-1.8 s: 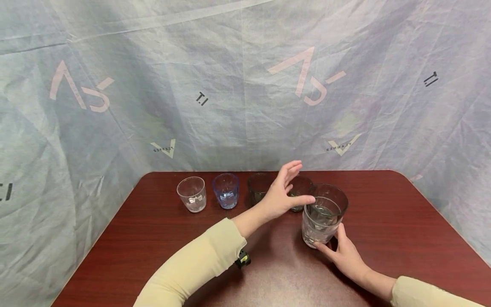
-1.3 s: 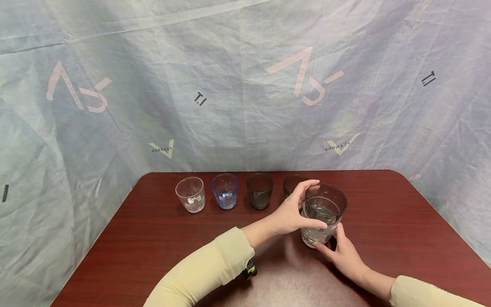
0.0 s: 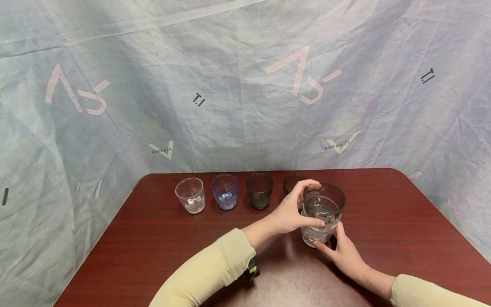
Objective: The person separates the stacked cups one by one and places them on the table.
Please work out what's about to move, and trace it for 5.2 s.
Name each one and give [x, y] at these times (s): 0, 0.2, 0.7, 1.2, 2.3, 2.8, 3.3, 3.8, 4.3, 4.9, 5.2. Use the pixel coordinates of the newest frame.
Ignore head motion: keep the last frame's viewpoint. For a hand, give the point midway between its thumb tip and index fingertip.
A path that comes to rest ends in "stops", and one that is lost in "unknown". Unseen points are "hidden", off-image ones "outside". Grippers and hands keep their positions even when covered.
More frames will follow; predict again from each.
smoky dark cup: [322, 205] [320, 199] [299, 183] [257, 194] [184, 218] [181, 223] stops
left hand: [322, 203] [320, 198] [298, 185] [255, 194] [182, 218] [179, 223] [178, 220] [171, 193] [220, 187] [290, 192] [306, 198]

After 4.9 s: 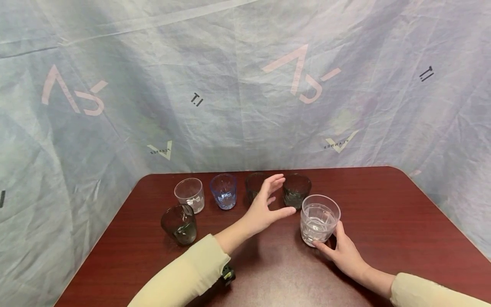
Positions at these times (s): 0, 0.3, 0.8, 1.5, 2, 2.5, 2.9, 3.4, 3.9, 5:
clear faceted cup: [320, 217] [320, 217] [320, 217] [320, 217] [320, 217] [320, 217] [321, 215] [315, 202] [290, 199] [227, 220]
left hand: [289, 192] [306, 198] [316, 211] [317, 215] [317, 216] [316, 216] [318, 214] [311, 200] [285, 198] [224, 220]

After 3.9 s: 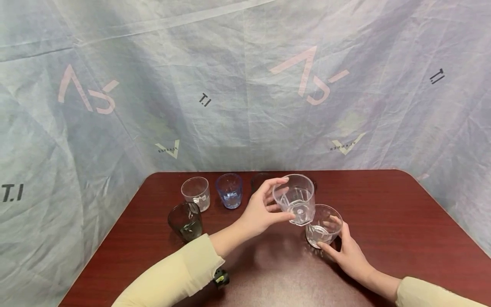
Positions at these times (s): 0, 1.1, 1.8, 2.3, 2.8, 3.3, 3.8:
clear faceted cup: [295, 200] [233, 219] [227, 220] stops
clear faceted cup: [323, 227] [322, 227] [323, 226] [322, 226] [325, 221] [295, 218] [274, 216]
left hand: [291, 199] [230, 219] [226, 221] stops
right hand: [325, 231] [325, 231] [325, 231] [325, 230] [327, 225] [298, 222] [277, 220]

